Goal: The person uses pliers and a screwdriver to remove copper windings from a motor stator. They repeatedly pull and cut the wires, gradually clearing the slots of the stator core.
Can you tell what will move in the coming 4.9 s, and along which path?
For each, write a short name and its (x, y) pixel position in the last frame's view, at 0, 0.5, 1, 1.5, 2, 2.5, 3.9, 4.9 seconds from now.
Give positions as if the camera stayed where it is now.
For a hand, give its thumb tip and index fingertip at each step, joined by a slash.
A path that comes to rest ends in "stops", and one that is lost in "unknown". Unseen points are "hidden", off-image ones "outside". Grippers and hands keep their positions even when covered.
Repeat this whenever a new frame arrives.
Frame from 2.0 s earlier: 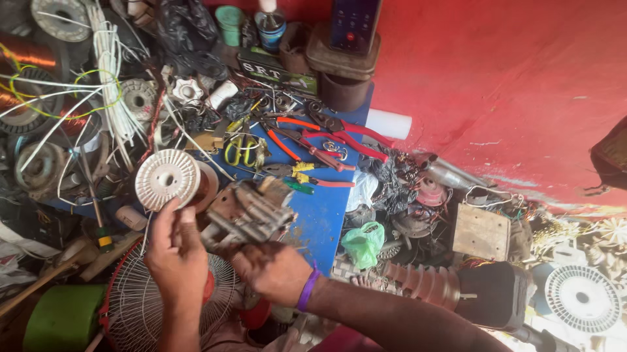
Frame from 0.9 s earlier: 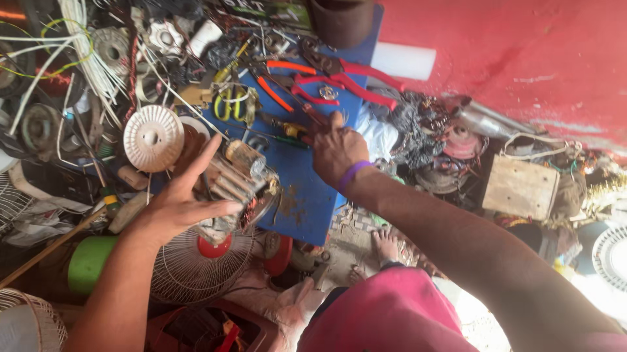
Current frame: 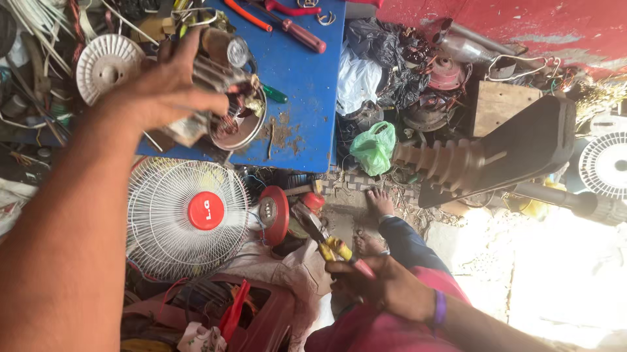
ribbed metal motor stator with copper windings: (218, 98) (207, 80) (215, 89) (191, 115) (223, 120) (238, 137) (188, 143) (204, 173)
pliers with yellow-taped handles: (334, 249) (339, 239) (347, 243) (312, 140) (304, 109) (321, 91) (314, 127) (194, 70)
left hand: (223, 118)/(193, 22) (212, 68)/(199, 17) (206, 72)/(194, 44) (170, 126)/(146, 62) (201, 137)/(189, 64) (220, 177)/(208, 83) (151, 151)/(157, 125) (123, 140)/(186, 119)
right hand: (353, 294)/(331, 272) (368, 293)/(349, 292) (387, 291)/(359, 290) (335, 194)/(328, 172) (312, 151)/(316, 144) (324, 154)/(308, 134) (319, 163)/(318, 151) (211, 126)/(225, 114)

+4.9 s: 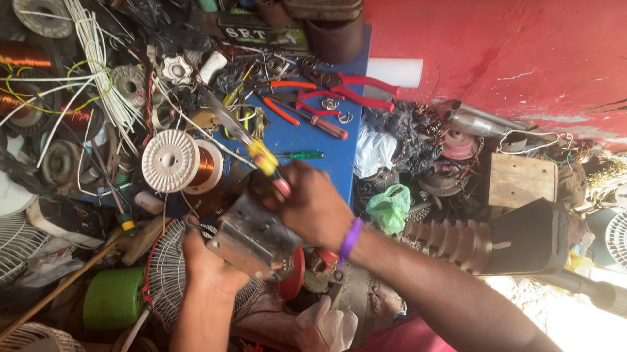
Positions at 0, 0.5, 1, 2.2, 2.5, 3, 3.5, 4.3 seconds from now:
ribbed metal motor stator with copper windings: (255, 235) (229, 192) (233, 194) (240, 182) (242, 182) (244, 183) (246, 187) (242, 182)
pliers with yellow-taped handles: (260, 156) (200, 94) (200, 90) (305, 206) (293, 205) (290, 204) (291, 216) (284, 203)
left hand: (193, 204)/(242, 186) (165, 198)/(208, 185) (211, 171)/(174, 192) (219, 161)/(190, 112) (224, 164)/(193, 114) (221, 161)/(191, 113) (225, 159)/(199, 120) (213, 148)/(186, 124)
right hand: (267, 199)/(278, 188) (209, 119)/(222, 129) (211, 125)/(228, 133) (339, 234)/(313, 209) (320, 232)/(304, 203) (314, 220)/(319, 208) (307, 230)/(305, 239) (310, 244)/(312, 219)

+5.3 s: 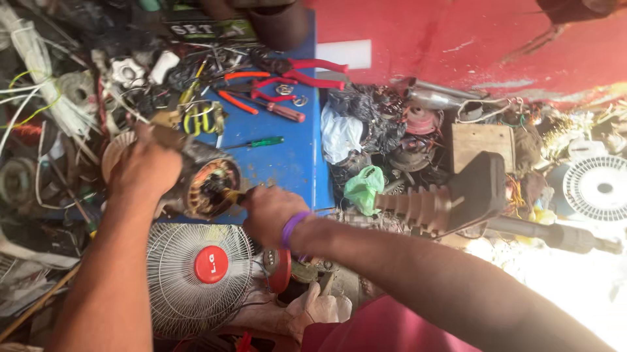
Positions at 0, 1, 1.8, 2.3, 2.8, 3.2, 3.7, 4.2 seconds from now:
ribbed metal motor stator with copper windings: (201, 176) (208, 179) (211, 185) (206, 182) (205, 185) (207, 185) (205, 184) (201, 186)
left hand: (168, 139)/(143, 123) (169, 152)/(143, 137) (168, 155)/(143, 136) (168, 151)/(153, 125) (166, 154)/(142, 141) (169, 152)/(144, 145) (170, 154)/(144, 143) (153, 164)/(136, 142)
right hand: (257, 215)/(257, 204) (254, 221)/(252, 197) (244, 212)/(254, 217) (246, 214)/(242, 211) (251, 235)/(262, 209) (246, 239)/(258, 210) (238, 225)/(237, 205) (260, 219)/(262, 216)

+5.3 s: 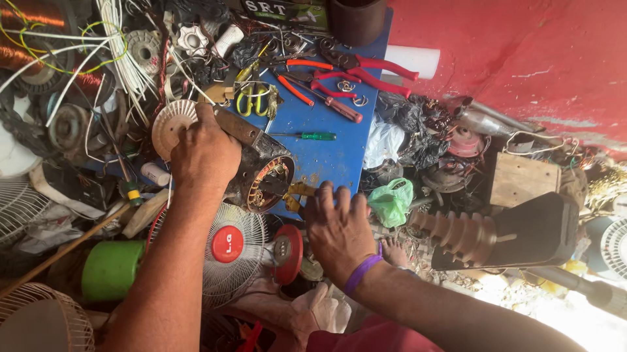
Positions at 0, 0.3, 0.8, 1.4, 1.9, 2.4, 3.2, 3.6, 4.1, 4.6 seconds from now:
pliers with yellow-taped handles: (297, 194) (298, 193) (297, 197) (296, 194) (294, 189) (292, 190) (296, 202) (279, 187) (289, 199) (394, 219)
left hand: (228, 133)/(203, 111) (228, 134)/(201, 101) (225, 132)/(203, 109) (224, 128)/(203, 107) (223, 127)/(206, 108) (224, 132)/(202, 107) (220, 136)/(202, 114) (220, 137)/(204, 116) (216, 133)/(199, 121) (216, 117)/(206, 118)
right hand: (323, 229)/(319, 199) (310, 218)/(317, 217) (310, 228)/(312, 226) (315, 230)/(319, 206) (299, 224)/(309, 215) (301, 201)/(311, 200) (311, 235)/(309, 216) (287, 201)/(289, 206) (300, 221)/(297, 224) (391, 246)/(376, 233)

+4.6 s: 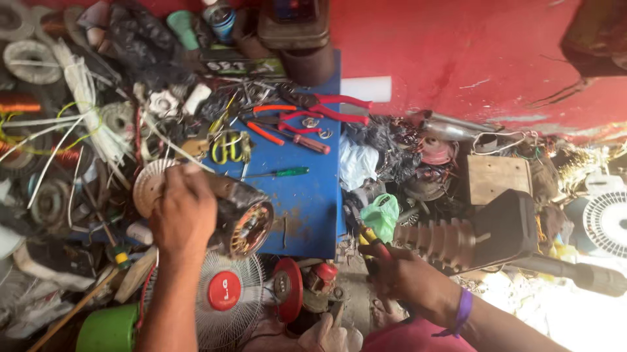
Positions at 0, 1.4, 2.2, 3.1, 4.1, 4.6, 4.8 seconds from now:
ribbed metal motor stator with copper windings: (235, 215) (245, 225) (268, 198) (252, 197) (262, 227) (253, 228) (253, 230)
pliers with yellow-taped handles: (370, 240) (262, 176) (262, 134) (269, 128) stops
green-handled screwdriver: (275, 173) (275, 173) (275, 173) (314, 182) (373, 259) (333, 265) (328, 263)
left hand: (193, 167)/(184, 169) (219, 245)/(207, 234) (305, 218)/(254, 172) (246, 209)/(237, 163) (274, 266)/(237, 218) (268, 262)/(228, 220) (269, 266)/(228, 223)
right hand: (373, 265)/(358, 255) (277, 213)/(273, 204) (279, 156)/(267, 133) (319, 196)/(323, 191) (380, 267)/(366, 246) (348, 282)/(333, 265) (344, 279)/(329, 263)

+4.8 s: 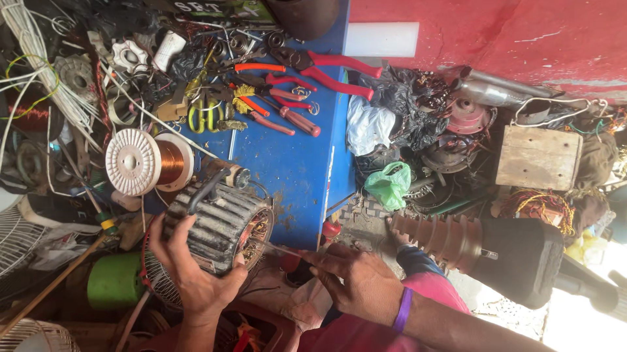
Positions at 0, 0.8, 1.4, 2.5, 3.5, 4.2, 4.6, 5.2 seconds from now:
ribbed metal motor stator with copper windings: (219, 223) (228, 221) (228, 212) (236, 218) (234, 227) (219, 233) (216, 240) (220, 229)
pliers with yellow-taped handles: (244, 100) (244, 100) (244, 100) (244, 100) (244, 100) (244, 100) (244, 100) (236, 87)
green-handled screwdriver: (304, 256) (301, 255) (304, 261) (298, 276) (296, 280) (264, 179) stops
left hand: (238, 259)/(190, 217) (238, 262)/(198, 215) (237, 249)/(202, 198) (243, 254)/(209, 206) (240, 265)/(210, 211) (246, 261)/(192, 225) (247, 271)/(186, 237) (243, 269)/(192, 230)
right hand: (317, 276)/(303, 257) (314, 270)/(304, 259) (309, 276)/(301, 268) (307, 289)/(300, 284) (306, 287)/(297, 273) (290, 177)/(281, 157) (261, 120)/(273, 95) (259, 124)/(254, 123)

